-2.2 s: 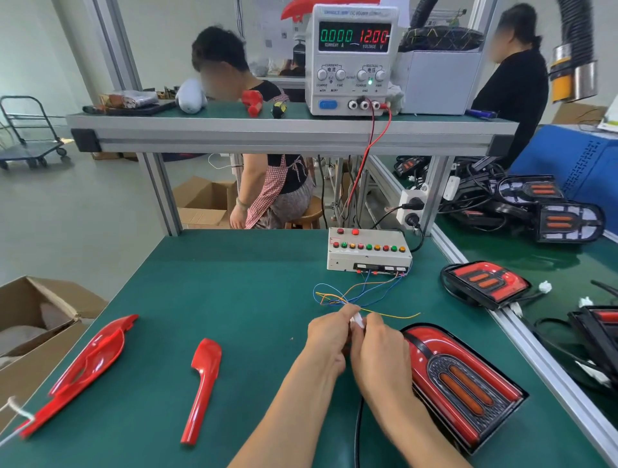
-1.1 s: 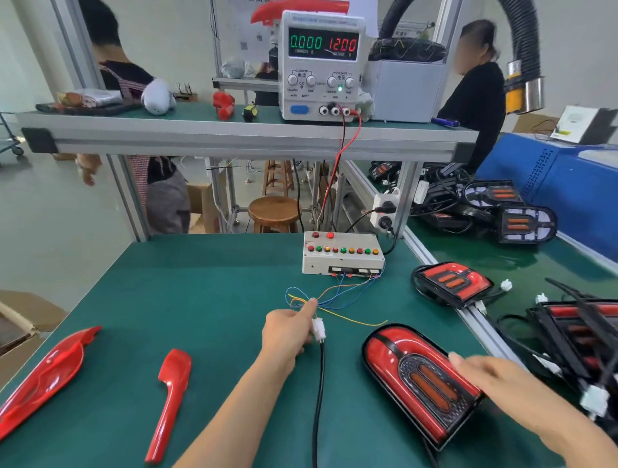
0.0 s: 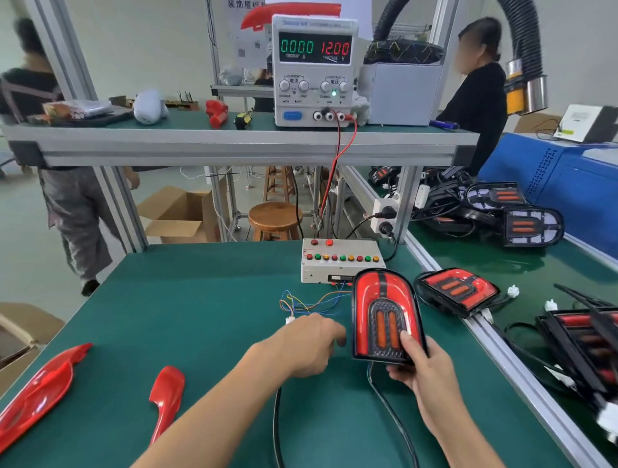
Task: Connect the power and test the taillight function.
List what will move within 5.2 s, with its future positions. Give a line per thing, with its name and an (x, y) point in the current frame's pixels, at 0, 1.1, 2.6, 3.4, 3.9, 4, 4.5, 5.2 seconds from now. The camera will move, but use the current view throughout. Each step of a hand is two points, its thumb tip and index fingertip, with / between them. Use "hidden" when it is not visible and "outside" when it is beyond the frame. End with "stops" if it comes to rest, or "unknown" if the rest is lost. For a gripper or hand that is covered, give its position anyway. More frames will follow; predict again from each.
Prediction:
left hand: (321, 341)/(340, 340) (309, 277)/(314, 263) (319, 278)/(324, 252) (324, 276)/(325, 252) (360, 282)/(369, 251) (361, 281)/(369, 251) (359, 276)/(368, 252) (349, 265)/(361, 249)

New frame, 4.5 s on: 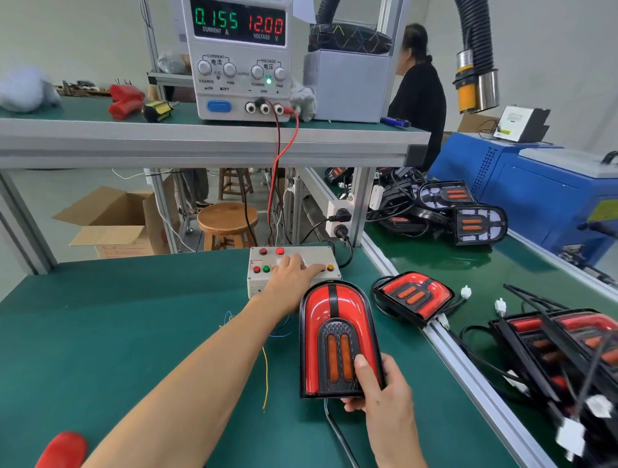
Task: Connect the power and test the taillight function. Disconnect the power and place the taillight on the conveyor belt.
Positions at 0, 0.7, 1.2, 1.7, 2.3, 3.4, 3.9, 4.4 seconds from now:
red and black taillight with cable: (338, 341) (339, 340) (329, 353) (331, 368) (339, 367) hidden (349, 361) (348, 356)
colored test wires with white connector: (278, 331) (278, 331) (242, 336) (245, 332) (249, 334) (267, 352) stops
left hand: (313, 287)/(322, 260) (300, 278)/(312, 259) (224, 339)/(197, 369) (253, 345)/(248, 361) (262, 349)/(255, 367) outside (245, 325)/(256, 334) (284, 290)/(278, 300)
right hand: (356, 358)/(354, 359) (356, 356)/(354, 359) (351, 361)/(350, 367) (350, 370)/(361, 359) (246, 371)/(254, 378) (289, 330)/(291, 344) (371, 310)/(384, 315) (412, 355)/(415, 377)

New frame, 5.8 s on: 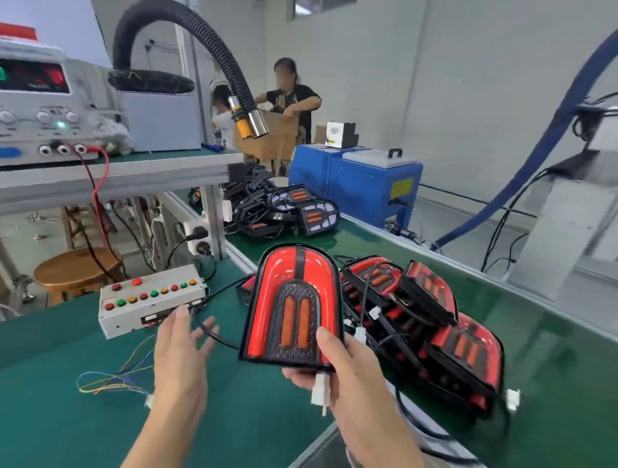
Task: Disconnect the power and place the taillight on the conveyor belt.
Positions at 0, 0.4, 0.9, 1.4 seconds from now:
red and black taillight with cable: (295, 307) (385, 236) (378, 260) (378, 264)
left hand: (182, 312)/(191, 307) (319, 279)/(323, 270) (359, 279)/(349, 267) (365, 297)/(353, 275)
right hand: (318, 330)/(296, 328) (393, 239)/(390, 251) (384, 250)/(400, 264) (393, 268)/(410, 279)

